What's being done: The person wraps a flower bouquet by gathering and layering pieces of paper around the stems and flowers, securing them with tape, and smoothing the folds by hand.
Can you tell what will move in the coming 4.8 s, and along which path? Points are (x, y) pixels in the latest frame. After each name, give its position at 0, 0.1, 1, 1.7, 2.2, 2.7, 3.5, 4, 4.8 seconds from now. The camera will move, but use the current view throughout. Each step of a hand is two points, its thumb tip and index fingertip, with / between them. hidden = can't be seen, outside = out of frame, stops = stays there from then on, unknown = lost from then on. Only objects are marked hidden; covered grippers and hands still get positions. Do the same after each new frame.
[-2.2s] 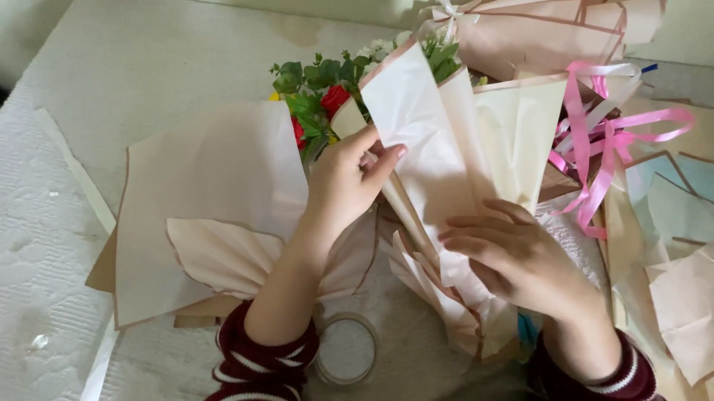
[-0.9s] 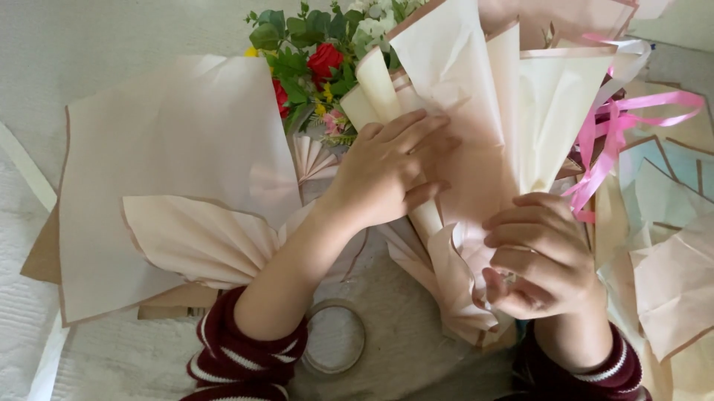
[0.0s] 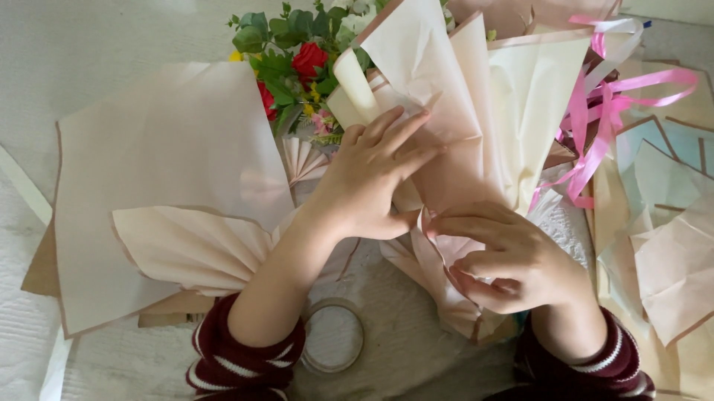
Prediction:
flower bouquet wrapped in cream and pink paper: (469, 156) (469, 155) (465, 145) (459, 129) (460, 127) (464, 126) (462, 120) (460, 114) (462, 109)
left hand: (411, 219)/(441, 150) (409, 220)/(440, 150) (424, 167)/(427, 155) (413, 175)/(443, 145) (423, 169)/(434, 142) (407, 172)/(437, 136) (418, 171)/(430, 117) (416, 171)/(430, 116) (429, 182)/(428, 105)
right hand: (452, 274)/(465, 278) (457, 279)/(469, 282) (456, 192)/(454, 183) (439, 181)/(445, 182) (427, 181)/(429, 176) (421, 176)/(428, 175) (414, 167)/(419, 155) (414, 156)/(426, 138) (410, 158)/(424, 143)

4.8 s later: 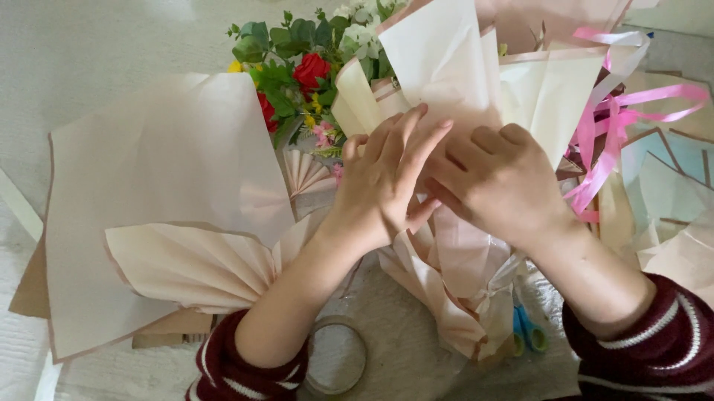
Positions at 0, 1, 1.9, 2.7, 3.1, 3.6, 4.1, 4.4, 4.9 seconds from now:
flower bouquet wrapped in cream and pink paper: (474, 125) (459, 172) (461, 203) (605, 149) (681, 221) (665, 272) (587, 167) (560, 173) (584, 206)
left hand: (437, 197)/(441, 122) (461, 200)/(438, 128) (248, 90)/(193, 68) outside/(507, 336) (567, 379)/(539, 289) outside/(575, 334) unknown
right hand: (420, 173)/(436, 159) (483, 317)/(528, 240) (481, 358)/(510, 263) (495, 305)/(577, 274) (511, 287)/(593, 268) (492, 278)/(535, 253) (480, 286)/(500, 256) (501, 330)/(562, 263) (507, 329)/(533, 264)

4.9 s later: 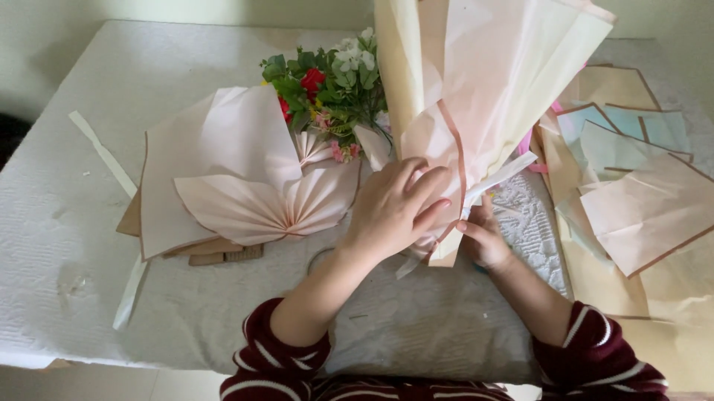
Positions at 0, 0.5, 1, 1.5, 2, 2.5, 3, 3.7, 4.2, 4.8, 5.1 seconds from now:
flower bouquet wrapped in cream and pink paper: (469, 100) (451, 99) (436, 109) (417, 112) (400, 93) (409, 79) (418, 76) (397, 42) (568, 35) stops
left hand: (446, 199)/(446, 171) (453, 196)/(465, 161) (390, 178)/(366, 126) (371, 199)/(351, 175) (383, 211)/(367, 185) (400, 222)/(389, 212) (418, 238)/(387, 192) (395, 173)/(353, 135) (438, 232)/(436, 194) (505, 258)/(550, 206) (494, 263)/(532, 215)
right hand: (457, 222)/(472, 174) (449, 223)/(456, 169) (456, 222)/(455, 173) (445, 219)/(460, 173) (442, 225)/(456, 183) (442, 221)/(451, 191) (434, 241)/(449, 191) (430, 163)/(446, 142) (470, 210)/(475, 156) (503, 205)/(489, 205) (500, 201)/(491, 208)

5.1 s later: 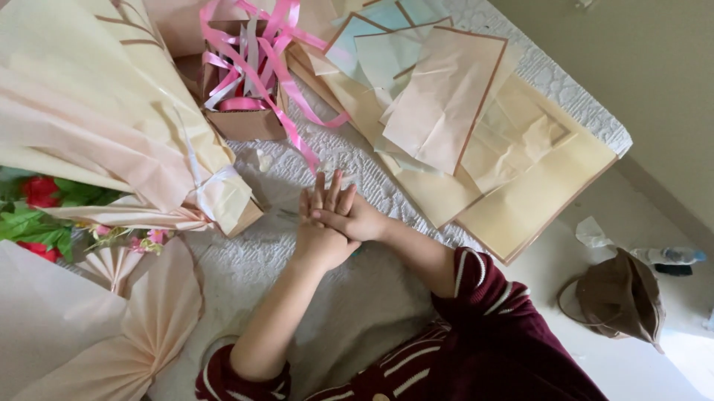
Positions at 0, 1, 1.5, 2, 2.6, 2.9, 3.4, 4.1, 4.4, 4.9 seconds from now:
pale pink paper sheet with rose-gold border: (444, 98) (444, 98) (430, 95) (457, 122) (441, 122) (423, 111) (518, 88) (396, 118) (393, 144) (271, 268)
translucent pale pink paper sheet: hidden hidden (391, 118) (402, 125) (389, 119) (369, 114) (363, 107) (295, 209) stops
left hand: (359, 235)/(355, 181) (372, 151)/(371, 126) (407, 172)/(396, 139) (414, 177)/(409, 155) (400, 166)/(378, 145) (409, 179)/(398, 149) (393, 164)/(371, 144) (360, 174)/(346, 122) (354, 209)/(332, 142) (249, 259)/(243, 248)
right hand: (309, 210)/(309, 216) (393, 169)/(400, 126) (412, 133)/(409, 125) (513, 120)/(504, 116) (497, 119)/(490, 118) (447, 111)/(464, 109) (554, 114)/(579, 117) (335, 209)/(326, 214) (336, 222)/(323, 229) (338, 304)/(323, 294)

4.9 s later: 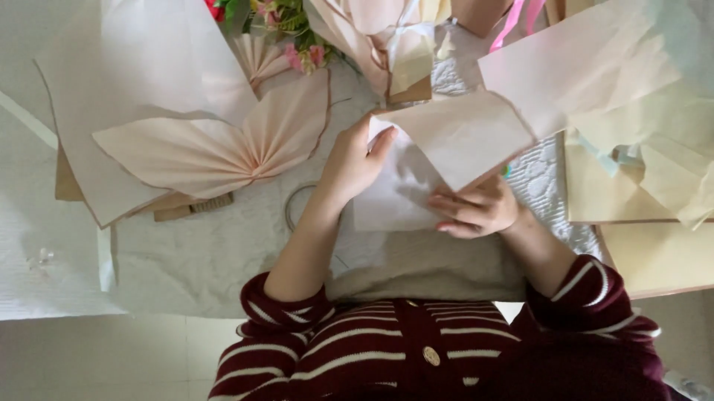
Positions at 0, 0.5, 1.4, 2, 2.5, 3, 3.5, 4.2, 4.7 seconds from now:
pale pink paper sheet with rose-gold border: (441, 150) (411, 167) (445, 165) stops
left hand: (393, 133)/(391, 119) (391, 188)/(389, 159) (360, 205)/(373, 181) (374, 178)/(378, 166) (436, 212)/(412, 197) (447, 252)/(418, 212) (439, 204)/(425, 167) (436, 196)/(444, 180) (433, 195)/(445, 172)
right hand: (443, 227)/(435, 209) (410, 190)/(408, 187) (423, 160)/(426, 161) (425, 172)/(425, 167) (368, 185)/(362, 181) (396, 166)/(364, 195) (411, 172)/(378, 145) (407, 149)/(415, 133) (380, 196)/(388, 188)

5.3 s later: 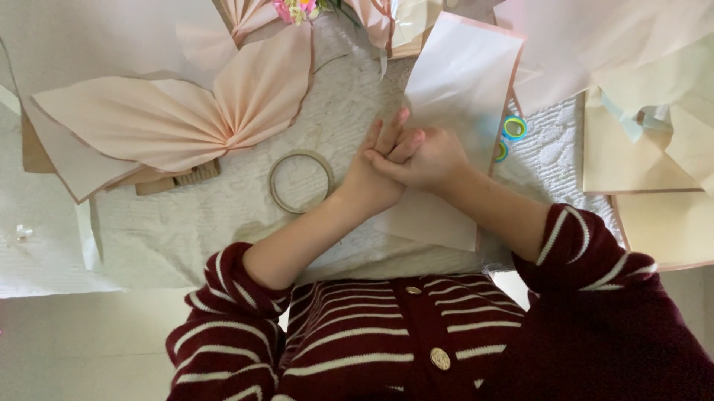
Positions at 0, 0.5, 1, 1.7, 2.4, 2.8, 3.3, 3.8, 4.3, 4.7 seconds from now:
left hand: (412, 160)/(432, 137) (413, 157)/(410, 110) (420, 144)/(434, 120) (414, 145)/(391, 162) (415, 183)/(396, 187) (403, 197)/(395, 195) stops
right hand: (368, 156)/(403, 155) (364, 132)/(393, 130) (358, 163)/(390, 121) (357, 195)/(381, 159) (380, 206)/(420, 199) (381, 209)/(417, 201) (385, 211)/(420, 196) (387, 215)/(417, 204) stops

